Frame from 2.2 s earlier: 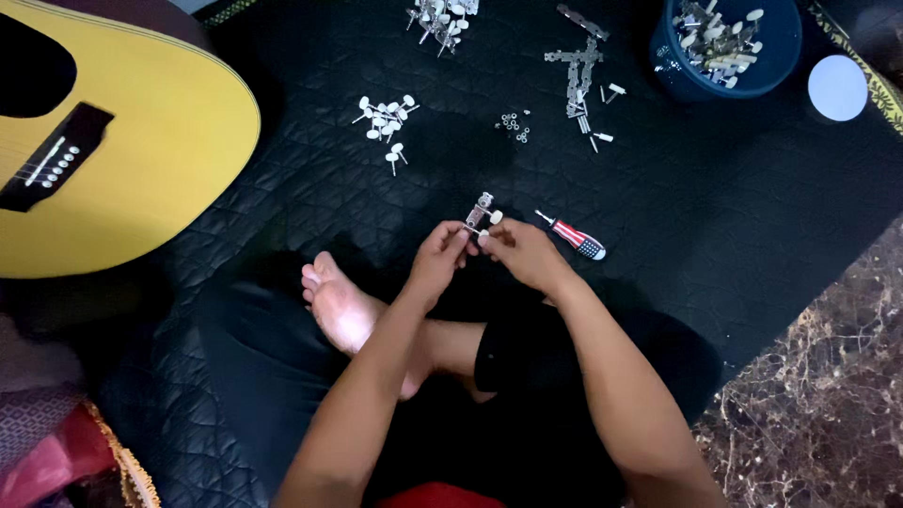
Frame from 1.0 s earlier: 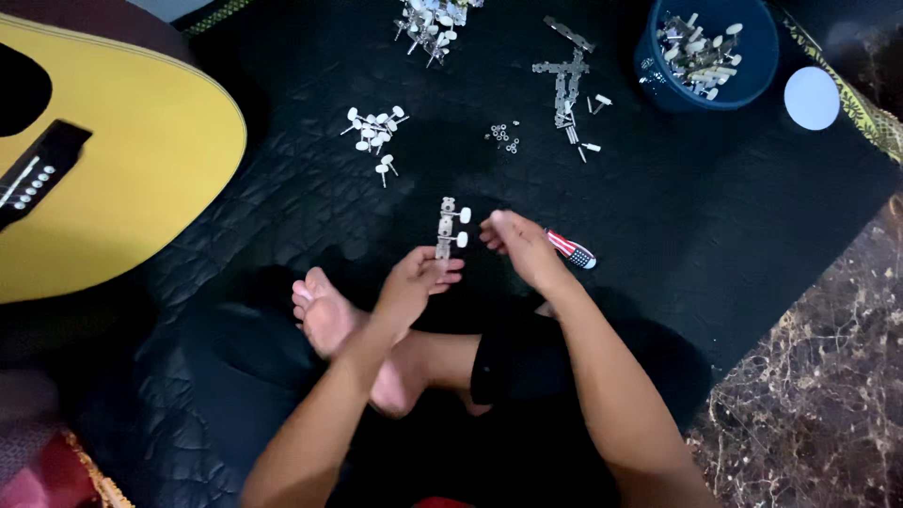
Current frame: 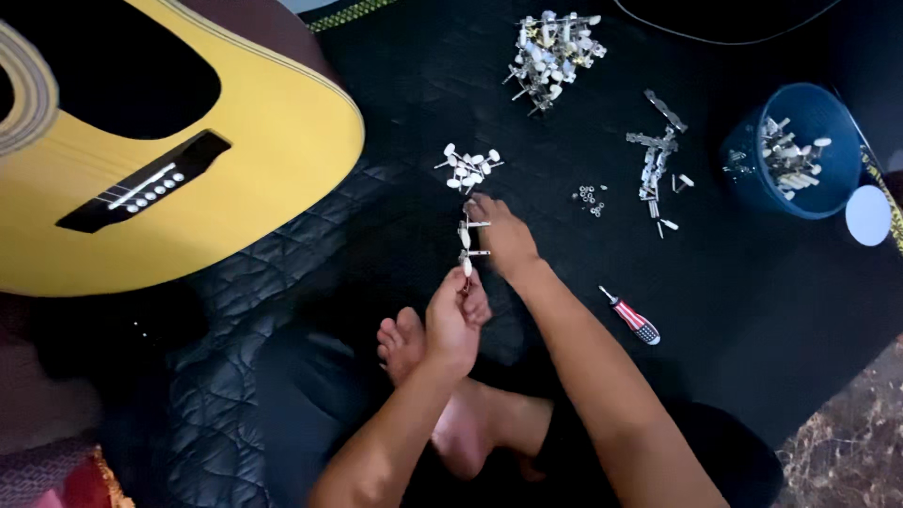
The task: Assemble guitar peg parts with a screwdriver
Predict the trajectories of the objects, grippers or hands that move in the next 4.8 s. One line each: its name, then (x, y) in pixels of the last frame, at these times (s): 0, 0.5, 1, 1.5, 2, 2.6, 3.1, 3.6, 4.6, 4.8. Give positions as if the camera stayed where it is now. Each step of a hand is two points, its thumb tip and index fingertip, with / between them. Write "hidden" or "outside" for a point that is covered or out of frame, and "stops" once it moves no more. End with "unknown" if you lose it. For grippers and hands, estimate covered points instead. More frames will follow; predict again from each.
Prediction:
metal tuner plate with white pegs: (467, 251) (478, 256) (510, 281) (548, 324) (556, 323) (563, 329) (564, 335) (559, 331) (527, 302) (524, 297)
white-knob tuning peg: hidden hidden (591, 374) (580, 367) (561, 370) (561, 371) (554, 370) (554, 366) (540, 338) (537, 332)
metal string post: (659, 229) (659, 229) (659, 229) (659, 229) (659, 229) (659, 229) (659, 229) (659, 229) (659, 229) (645, 244)
left hand: (463, 274)/(474, 278) (475, 277)/(480, 287) (500, 323)/(510, 316) (528, 353)/(535, 348) (535, 361)/(536, 351) (537, 362)/(538, 343) (539, 367)/(540, 350) (538, 362)/(539, 343) (519, 328)/(523, 320) (517, 323)/(520, 314)
right hand: (478, 228)/(467, 209) (499, 256)/(505, 246) (584, 378)/(576, 343) (572, 366)/(574, 352) (557, 367)/(553, 358) (555, 365)/(552, 356) (548, 362)/(549, 356) (544, 358)/(548, 349) (642, 288)/(639, 278) (666, 245)/(663, 233)

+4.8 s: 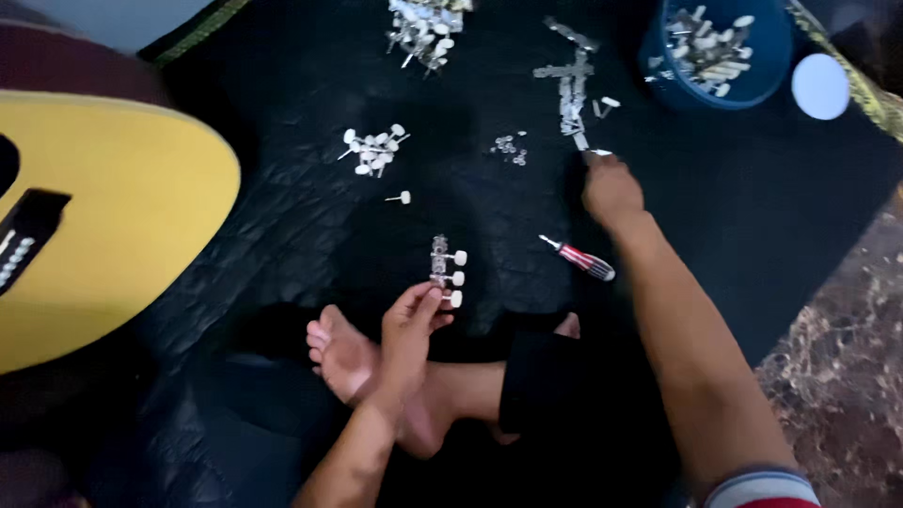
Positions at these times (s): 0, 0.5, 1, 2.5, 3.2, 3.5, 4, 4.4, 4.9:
metal tuner plate with white pegs: (440, 265) (435, 275) (424, 314) (472, 264) (482, 267) (483, 265) (481, 262) (484, 265) (486, 267)
white-knob tuning peg: (453, 298) (452, 305) (442, 346) (471, 292) stops
metal string post: (576, 181) (527, 241) (460, 322) hidden hidden hidden hidden hidden hidden
left hand: (437, 293)/(442, 283) (435, 295)/(440, 285) (439, 324)/(451, 309) (461, 278)/(462, 273) (466, 283)/(469, 277) (469, 282)/(471, 278) (467, 282)/(469, 278) stops
right hand: (593, 174)/(589, 163) (541, 214)/(533, 201) (469, 326)/(475, 311) (473, 278)/(466, 282) (528, 179)/(521, 164) (520, 170)/(521, 164) (515, 206)/(516, 207) (485, 279)/(479, 276) (474, 282)/(474, 284)

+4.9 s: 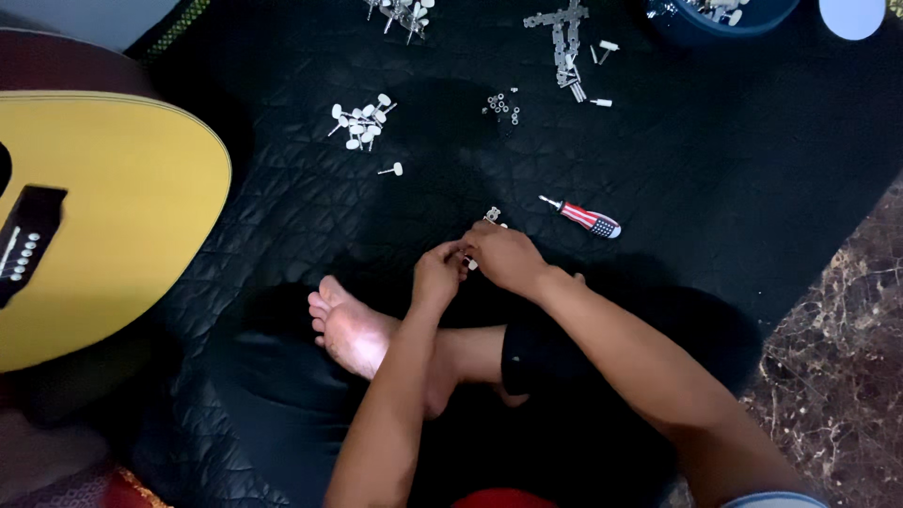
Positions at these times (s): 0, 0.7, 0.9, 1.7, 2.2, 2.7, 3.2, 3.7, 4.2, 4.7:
right hand: (470, 249)/(471, 251) (468, 251)/(475, 256) (467, 250)/(475, 254) (516, 205)/(516, 199) (517, 202)/(517, 186) (496, 134)/(496, 126) (498, 166)/(492, 165) (468, 250)/(463, 250) stops

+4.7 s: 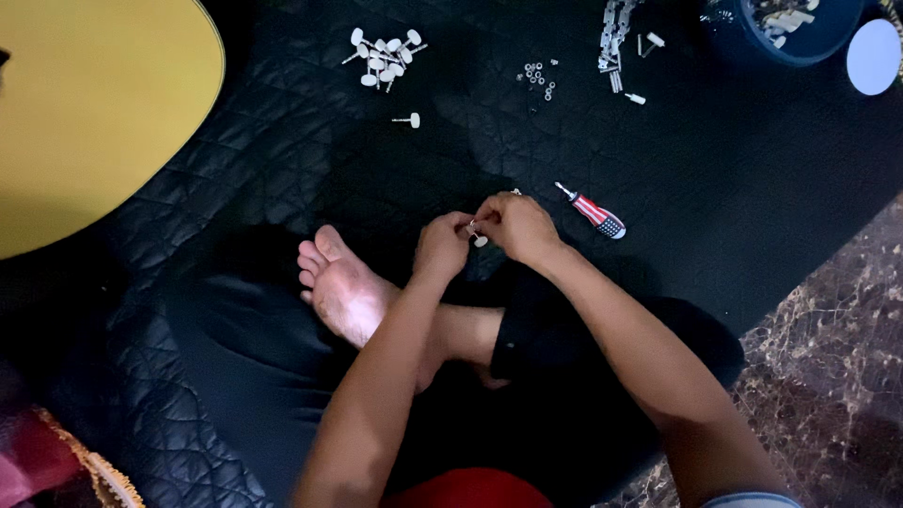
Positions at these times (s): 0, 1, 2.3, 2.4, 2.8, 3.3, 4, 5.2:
metal tuner plate with white pegs: (488, 216) (479, 226) (476, 231) (478, 232) (481, 220) (494, 212) stops
American flag pattern screwdriver: (595, 214) (595, 214) (595, 214) (595, 214) (591, 213) (586, 212) (512, 252) (511, 251)
right hand: (480, 225)/(479, 221) (472, 214)/(480, 217) (478, 229)/(488, 225) (477, 232)/(486, 221) (481, 217)/(489, 212) (582, 214)/(586, 201) (514, 272)/(508, 241) (506, 267)/(507, 251)

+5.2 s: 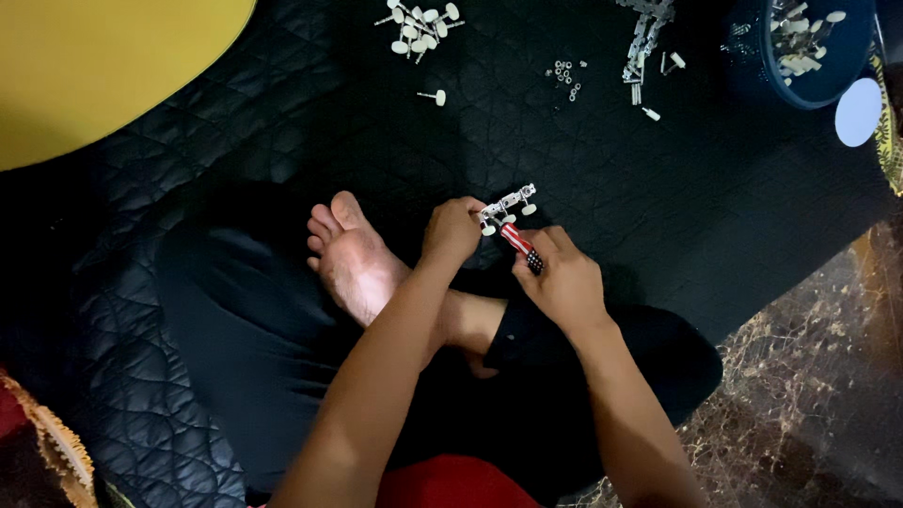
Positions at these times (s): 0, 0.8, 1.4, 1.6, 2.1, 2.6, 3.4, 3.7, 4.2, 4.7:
American flag pattern screwdriver: (519, 244) (507, 225) (501, 216) (499, 211) (500, 215) (502, 216) (505, 215) (507, 217) stops
right hand: (519, 258)/(522, 243) (509, 232)/(509, 226) (500, 214)/(511, 199) (503, 219)/(510, 204) (500, 210)/(513, 199) (508, 220)/(512, 206) (502, 213)/(515, 201) (501, 213)/(516, 202) (506, 220)/(513, 195) (506, 222)/(517, 208)

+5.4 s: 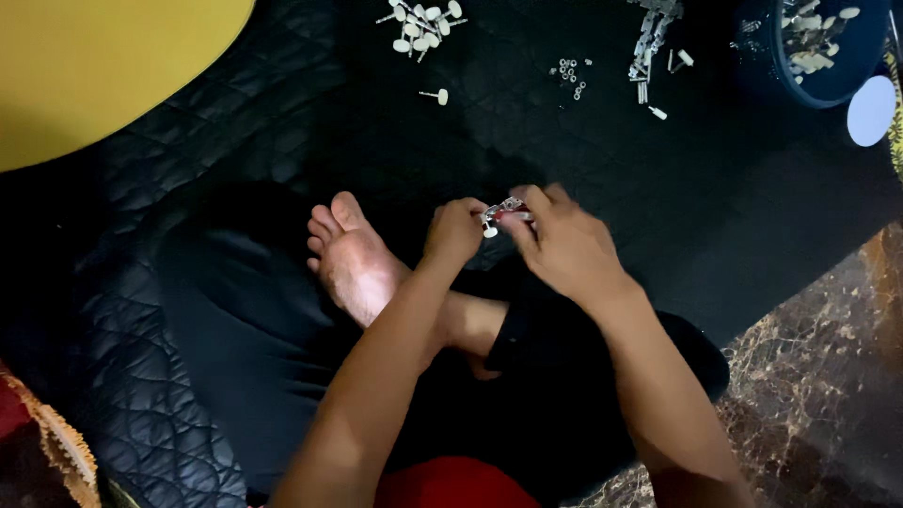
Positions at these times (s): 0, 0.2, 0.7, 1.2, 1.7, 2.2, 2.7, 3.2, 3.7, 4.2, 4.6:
right hand: (508, 217)/(515, 200) (508, 220)/(516, 212) (507, 230)/(517, 209) (514, 212)/(524, 207) (514, 223)/(521, 197) (512, 219)/(521, 212) (501, 231)/(507, 209) (507, 213)/(514, 205) (500, 229)/(507, 217) (505, 234)/(509, 219) (508, 213)/(517, 216)

